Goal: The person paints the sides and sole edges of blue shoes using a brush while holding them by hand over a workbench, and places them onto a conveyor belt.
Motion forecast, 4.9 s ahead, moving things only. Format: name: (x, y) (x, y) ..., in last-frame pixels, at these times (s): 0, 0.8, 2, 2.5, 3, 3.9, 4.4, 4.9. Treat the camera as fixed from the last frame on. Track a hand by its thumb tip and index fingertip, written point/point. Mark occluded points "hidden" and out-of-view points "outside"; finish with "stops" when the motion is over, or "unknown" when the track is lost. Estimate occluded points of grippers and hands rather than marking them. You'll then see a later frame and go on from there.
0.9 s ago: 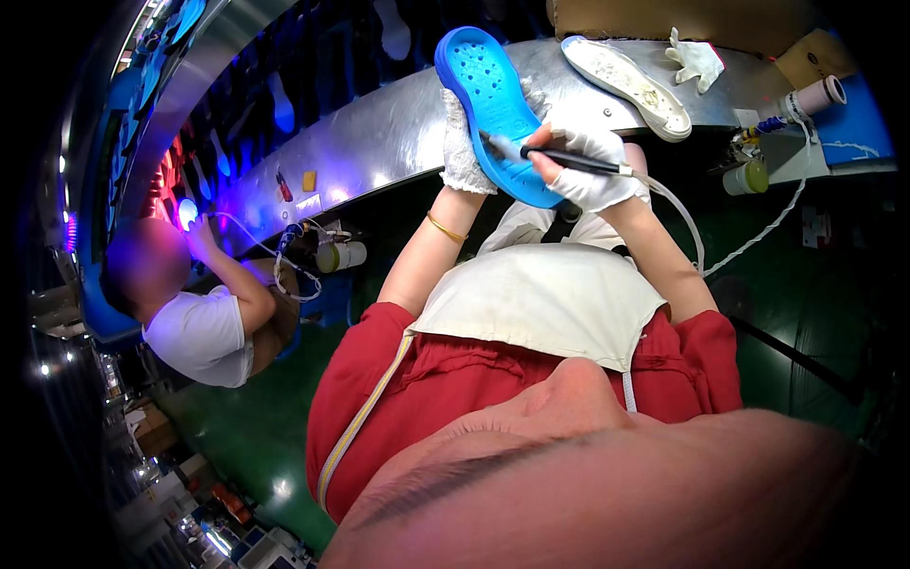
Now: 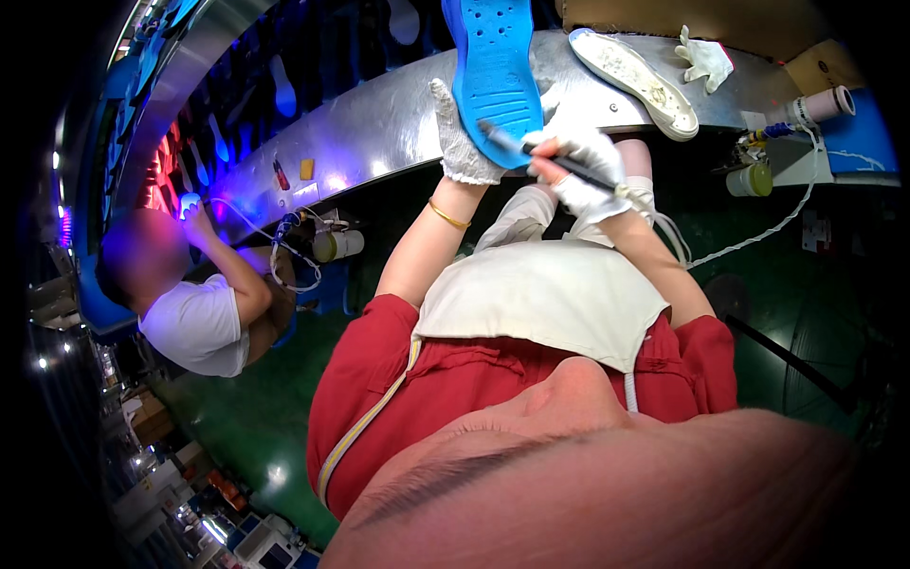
blue shoe sole: (495, 68) (478, 53) (500, 48) (495, 59) (501, 63) hidden hidden hidden
black brush with hose: (547, 158) (558, 173) (552, 151) (553, 128) (561, 72) (666, 73) (641, 77) (619, 107)
left hand: (420, 87)/(494, 57) (410, 50)/(491, 34) (440, 51)/(502, 43) (437, 69)/(494, 52) (438, 59)/(512, 49) unknown
right hand: (538, 163)/(540, 153) (544, 179)/(546, 168) (528, 155)/(529, 143) (532, 132)/(526, 123) (545, 80)/(545, 64) (646, 77)/(658, 67) (627, 83)/(638, 75) (613, 104)/(606, 98)

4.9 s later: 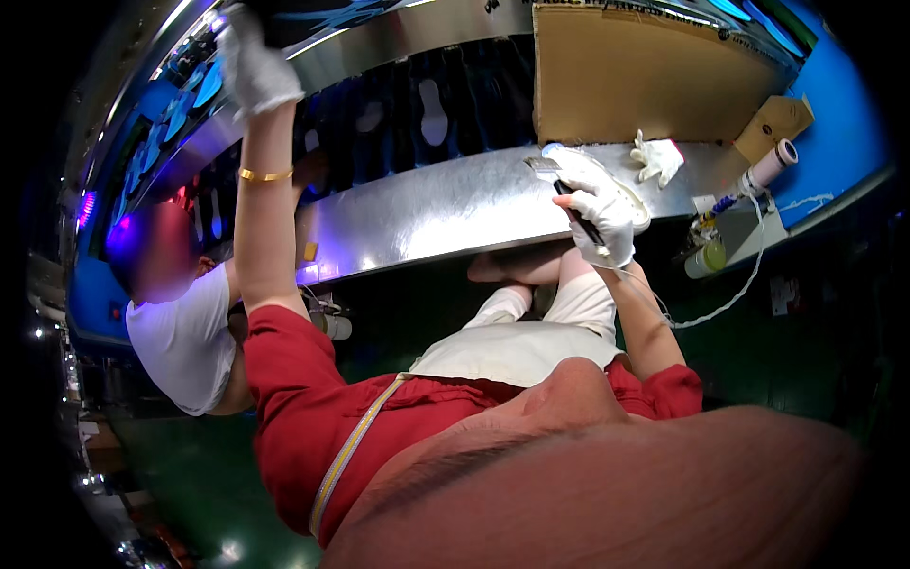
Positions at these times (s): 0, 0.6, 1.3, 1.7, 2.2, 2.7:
blue shoe sole: (291, 20) (474, 268) (474, 253) (474, 264) (454, 205) (425, 171)
black brush with hose: (572, 203) (555, 220) (500, 254) (521, 273) (513, 264) (522, 228)
left hand: (240, 27)/(257, 5) (421, 208)/(494, 205) (425, 206)/(485, 201) (427, 227)/(491, 223) (410, 209)/(486, 188) (372, 201)/(458, 146)
right hand: (568, 203)/(561, 197) (542, 221)/(549, 209) (492, 258)/(491, 241) (511, 277)/(514, 267) (502, 266)/(501, 254) (514, 238)/(514, 226)

